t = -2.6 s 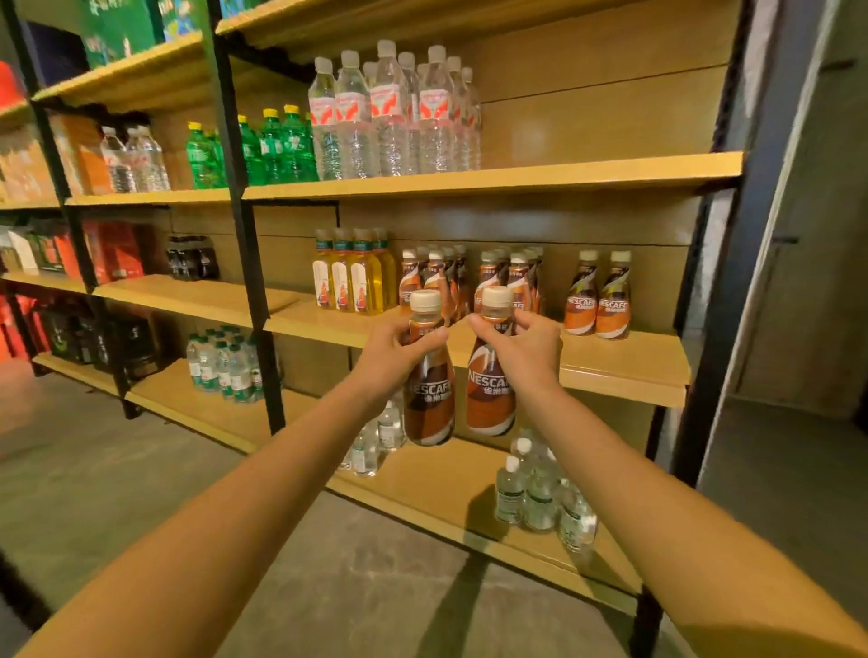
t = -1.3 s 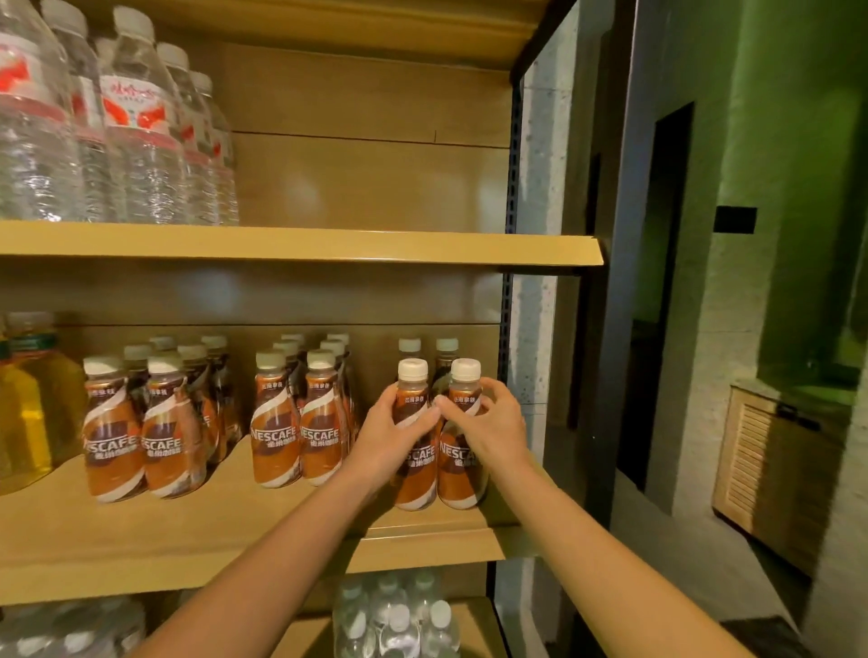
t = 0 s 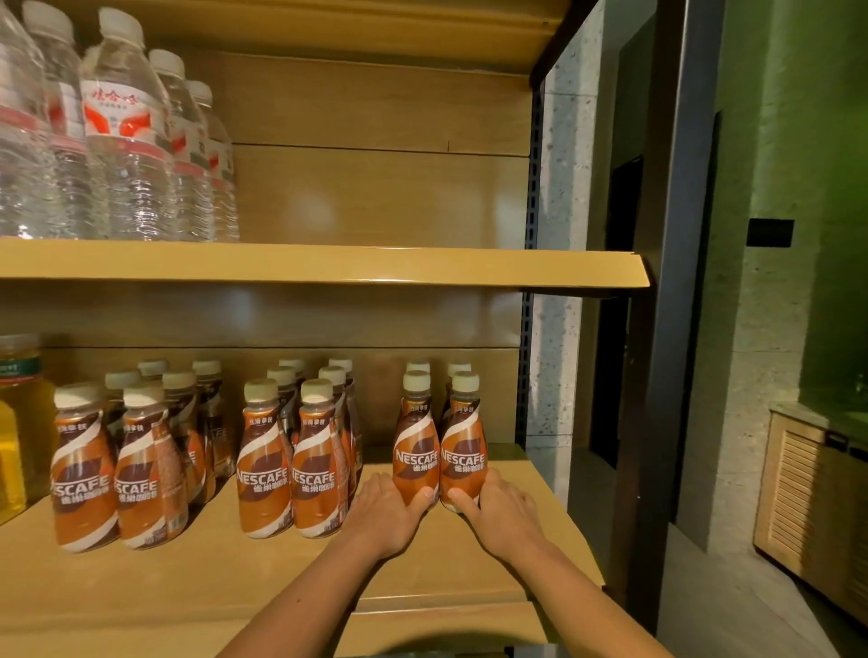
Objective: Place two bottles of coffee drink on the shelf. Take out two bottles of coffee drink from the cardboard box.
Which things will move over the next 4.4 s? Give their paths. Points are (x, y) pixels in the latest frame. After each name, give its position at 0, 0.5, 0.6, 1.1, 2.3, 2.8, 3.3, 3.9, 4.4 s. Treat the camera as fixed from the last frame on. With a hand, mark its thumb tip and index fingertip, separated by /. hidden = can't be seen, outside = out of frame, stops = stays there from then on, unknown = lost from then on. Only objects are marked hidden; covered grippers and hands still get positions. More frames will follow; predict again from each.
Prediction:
Nescafe coffee bottle: (416, 441) (403, 465) (403, 465) hidden hidden hidden hidden hidden hidden
Nescafe coffee bottle: (462, 442) (458, 465) (458, 465) hidden hidden hidden hidden hidden hidden
left hand: (436, 477)/(402, 486) (499, 513)/(464, 425) (581, 534)/(545, 427) unknown
right hand: (449, 487)/(474, 477) (494, 528)/(505, 461) (575, 540)/(584, 461) unknown

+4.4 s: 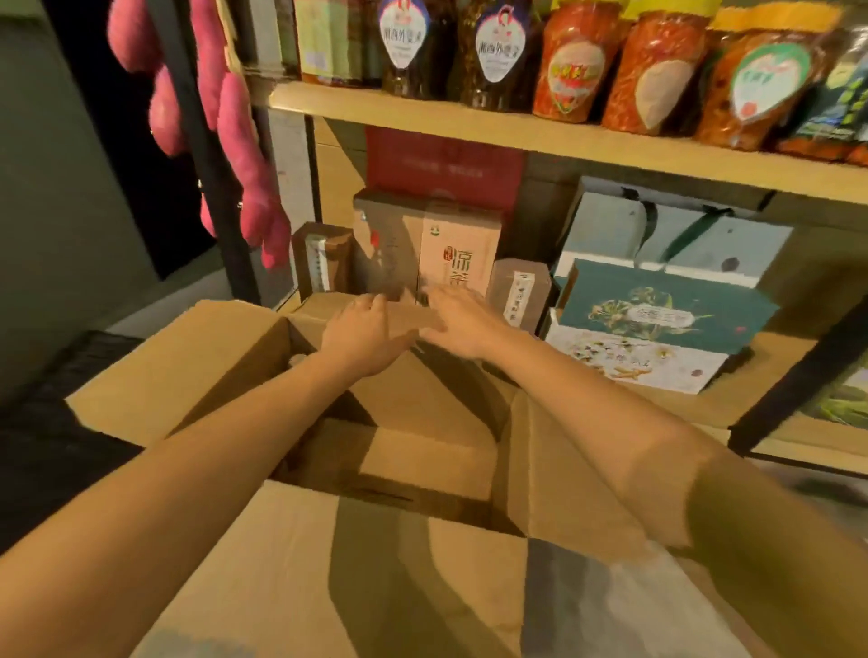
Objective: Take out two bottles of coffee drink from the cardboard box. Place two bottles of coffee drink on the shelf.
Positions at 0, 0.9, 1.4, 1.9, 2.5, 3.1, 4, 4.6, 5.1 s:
Nescafe coffee bottle: hidden (288, 404) (286, 412) (283, 413) (251, 344) outside hidden hidden hidden
Nescafe coffee bottle: hidden (310, 378) (307, 383) (304, 386) (293, 310) outside hidden hidden outside
left hand: (416, 328)/(385, 289) (313, 394)/(261, 403) (295, 403)/(256, 418) (290, 401)/(254, 414) (249, 312)/(226, 308) outside unknown
right hand: (417, 328)/(420, 283) (311, 380)/(307, 349) (296, 390)/(299, 370) (293, 391)/(296, 371) (254, 287)/(262, 270) outside unknown

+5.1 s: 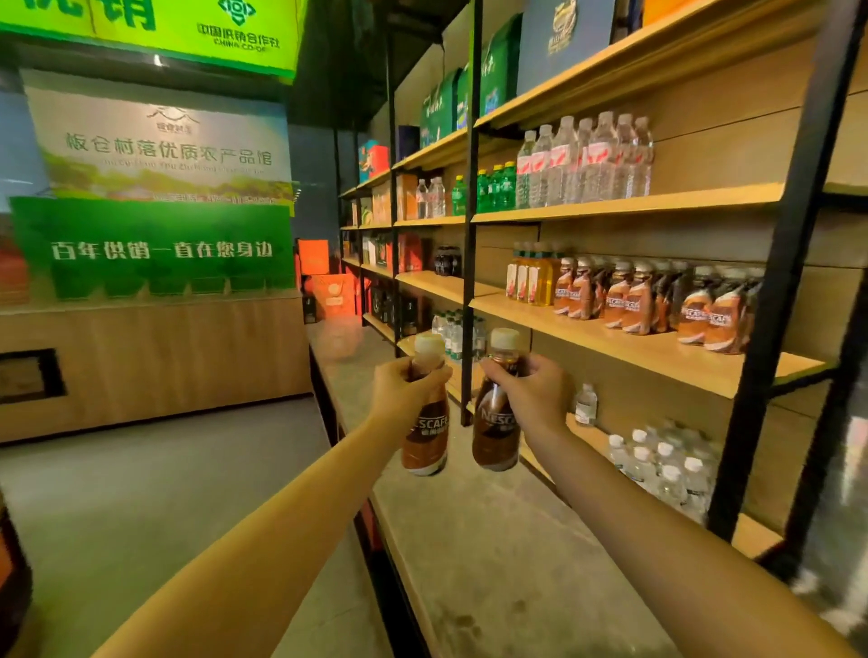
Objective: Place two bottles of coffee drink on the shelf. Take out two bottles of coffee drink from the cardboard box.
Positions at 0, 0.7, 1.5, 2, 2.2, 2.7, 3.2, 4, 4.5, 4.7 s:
Nescafe coffee bottle: (426, 406) (575, 298) (653, 305) (661, 307) (669, 311) (695, 314) (705, 314) (649, 286) hidden hidden
Nescafe coffee bottle: (498, 402) (619, 313) (696, 318) (705, 320) (712, 323) (736, 325) (743, 323) (737, 327) (737, 327) hidden
left hand: (453, 362)/(447, 360) (593, 281)/(589, 278) (675, 286)/(679, 286) (670, 315)/(674, 307) (669, 343)/(666, 345) (693, 345)/(692, 349) (702, 344)/(700, 346) (660, 332)/(680, 308) (810, 460)/outside outside
right hand: (483, 352)/(496, 351) (606, 285)/(618, 284) (687, 287)/(705, 287) (673, 320)/(715, 326) (672, 343)/(699, 357) (697, 348)/(724, 364) (708, 345)/(741, 354) (666, 351)/(704, 333) outside unknown

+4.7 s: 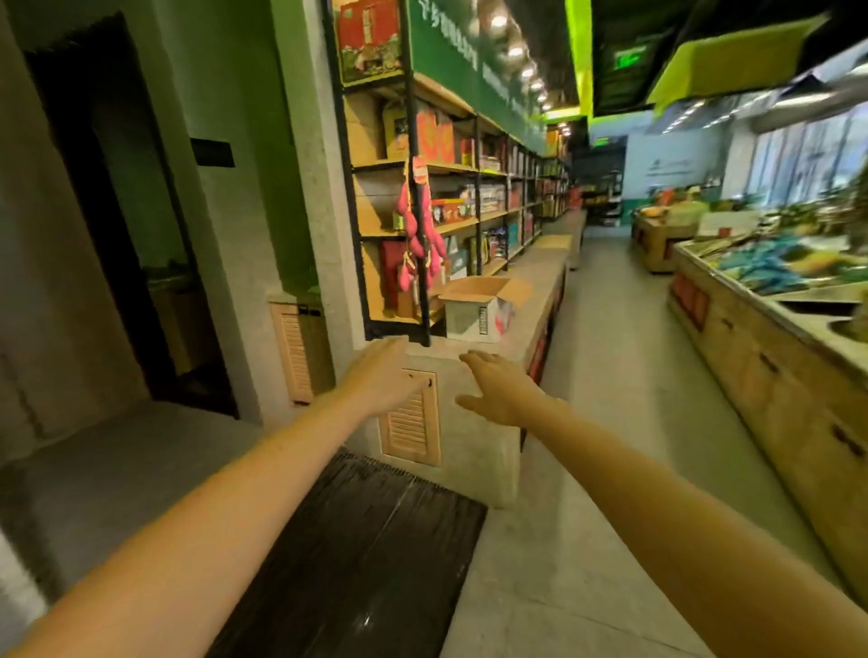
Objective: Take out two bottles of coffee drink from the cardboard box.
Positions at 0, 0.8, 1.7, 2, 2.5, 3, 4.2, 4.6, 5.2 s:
left hand: (435, 373)/(431, 345) (624, 278)/(606, 258) (594, 248)/(581, 239) (562, 246)/(549, 240) (511, 247)/(497, 240) (474, 261)/(462, 253) (492, 302)/(496, 309) (488, 310)/(487, 317) (484, 307)/(487, 314)
right hand: (453, 394)/(457, 349) (639, 285)/(638, 262) (609, 245)/(608, 232) (571, 246)/(567, 236) (514, 249)/(508, 242) (472, 258)/(462, 251) (481, 309)/(470, 313) (485, 317)/(477, 322) (478, 308)/(469, 313)

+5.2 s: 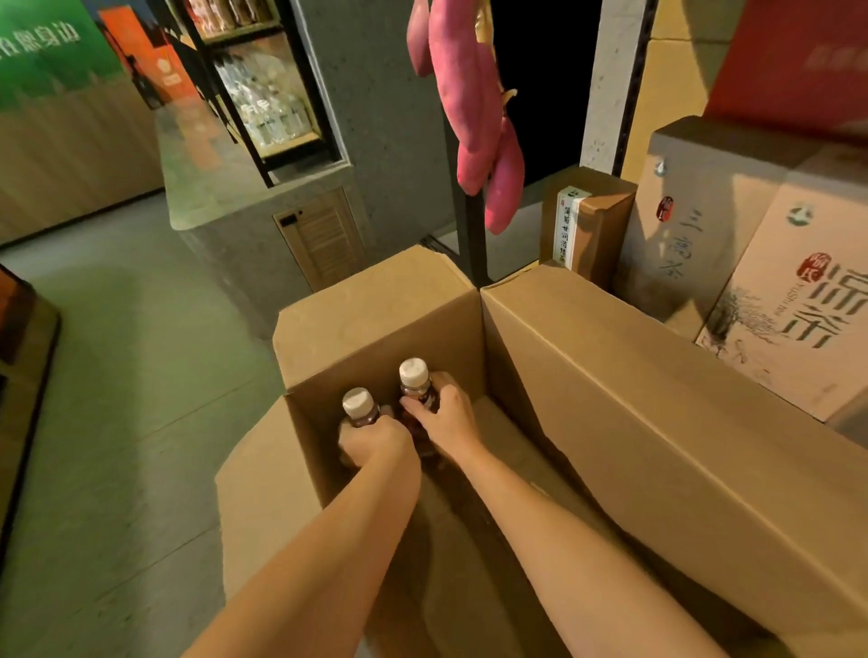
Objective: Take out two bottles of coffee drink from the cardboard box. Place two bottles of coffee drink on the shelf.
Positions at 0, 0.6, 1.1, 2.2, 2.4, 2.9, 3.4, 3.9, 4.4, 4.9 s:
Nescafe coffee bottle: (365, 423) (180, 250) outside outside outside outside (91, 33) (144, 9) (178, 6) (189, 8)
Nescafe coffee bottle: (422, 402) (251, 216) outside outside outside (21, 60) (111, 33) (151, 12) (176, 6) (192, 9)
left hand: (387, 414)/(367, 420) (172, 189)/(177, 188) outside outside outside outside (92, 16)/(90, 13) outside outside outside
right hand: (402, 397)/(417, 377) (195, 175)/(222, 154) outside outside outside (6, 40)/(8, 36) (104, 18)/(106, 19) outside outside outside

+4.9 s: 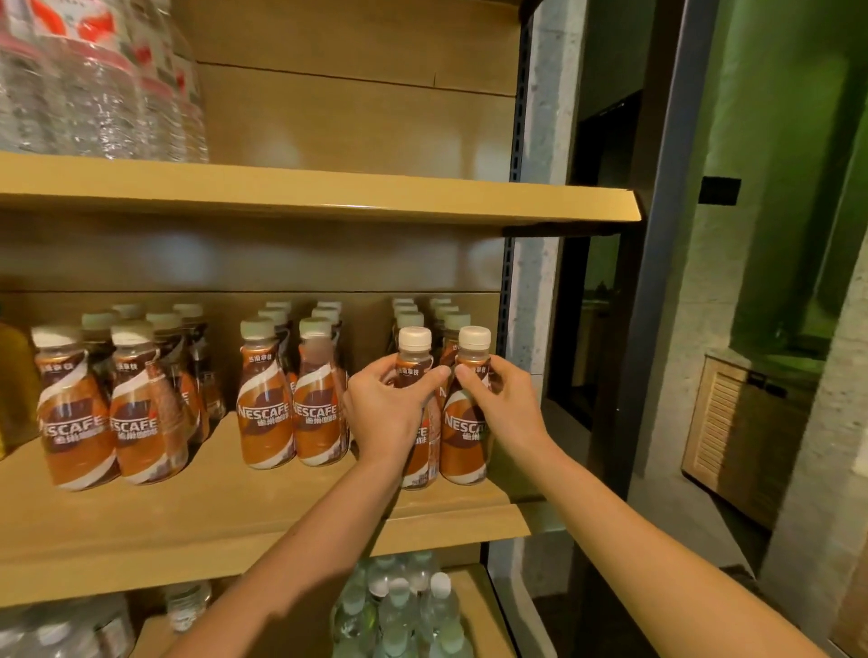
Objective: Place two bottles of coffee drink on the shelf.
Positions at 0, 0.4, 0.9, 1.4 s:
left hand: (441, 361)/(421, 349) (424, 467)/(387, 407) (432, 459)/(402, 437) (427, 453)/(392, 447)
right hand: (455, 369)/(456, 360) (454, 452)/(472, 415) (450, 462)/(470, 435) (449, 461)/(472, 461)

